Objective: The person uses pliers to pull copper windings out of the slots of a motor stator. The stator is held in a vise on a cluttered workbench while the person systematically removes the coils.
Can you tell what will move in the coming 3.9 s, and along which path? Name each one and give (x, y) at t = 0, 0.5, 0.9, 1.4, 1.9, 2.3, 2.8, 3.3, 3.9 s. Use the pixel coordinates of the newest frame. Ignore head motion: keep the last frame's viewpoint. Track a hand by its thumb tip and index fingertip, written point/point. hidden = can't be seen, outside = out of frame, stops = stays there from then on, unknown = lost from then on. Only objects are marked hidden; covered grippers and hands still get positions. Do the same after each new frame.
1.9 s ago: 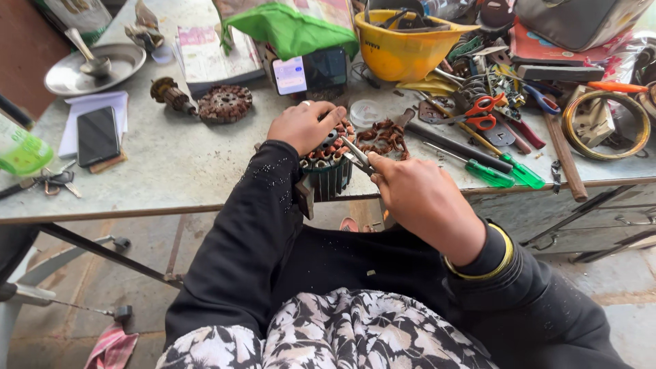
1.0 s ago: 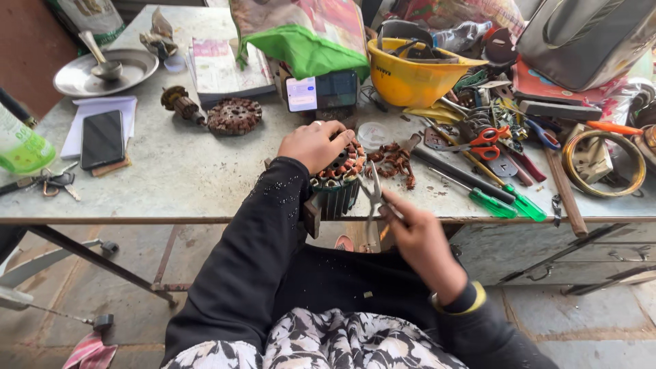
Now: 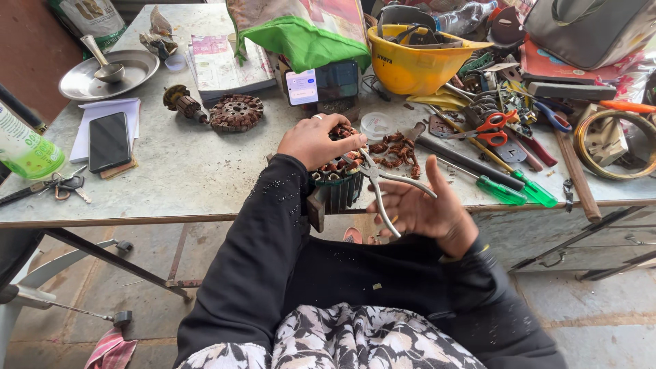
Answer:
metal long-nose pliers: (374, 175) (367, 177) (367, 175) (366, 181) (366, 178) (367, 175) (364, 168) (360, 166) (363, 178)
left hand: (365, 143)/(346, 128) (365, 137)/(345, 128) (358, 123)/(345, 128) (354, 120)/(344, 123) (353, 130)/(344, 125) (352, 127)/(342, 122) (348, 123)/(339, 119) stops
right hand: (432, 155)/(372, 186) (396, 187)/(360, 208) (375, 197)/(366, 205) (371, 201)/(369, 209) (360, 197)/(364, 202) (365, 189)/(373, 187) (372, 182)/(380, 178) (374, 173)/(377, 168) (349, 197)/(358, 200)

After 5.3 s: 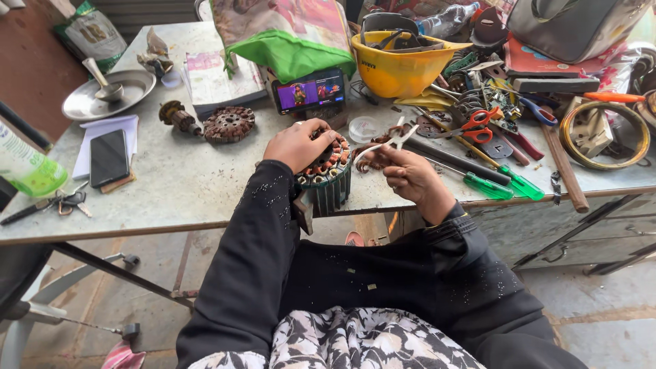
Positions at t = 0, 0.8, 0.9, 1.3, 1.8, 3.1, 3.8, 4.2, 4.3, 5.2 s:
metal long-nose pliers: (394, 144) (412, 137) (411, 131) (428, 158) (387, 187) (388, 181) (363, 163) (374, 178) (377, 183) (366, 166)
left hand: (334, 134)/(326, 131) (333, 134)/(326, 132) (334, 133)/(326, 130) (335, 134)/(330, 132) (337, 138)/(329, 117) (349, 143)/(333, 136) (343, 143)/(327, 135) (344, 144)/(327, 137) (344, 144)/(327, 136) (342, 140)/(325, 129)
right hand: (387, 143)/(373, 148) (431, 141)/(431, 140) (435, 138)/(434, 137) (440, 171)/(445, 172) (400, 200)/(392, 178) (394, 190)/(392, 175) (392, 170)/(389, 171) (384, 189)/(381, 178) (385, 196)/(381, 181) (379, 179)/(379, 171)

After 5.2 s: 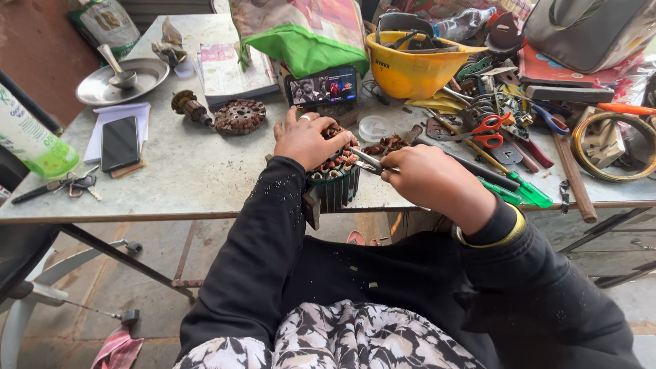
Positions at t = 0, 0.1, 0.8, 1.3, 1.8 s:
metal long-nose pliers: (374, 165) (371, 165) (372, 195) (372, 167) (371, 170)
right hand: (386, 178)/(386, 171) (384, 177)/(383, 170) (377, 201)/(374, 187) (378, 177)/(378, 169) (379, 190)/(372, 165)

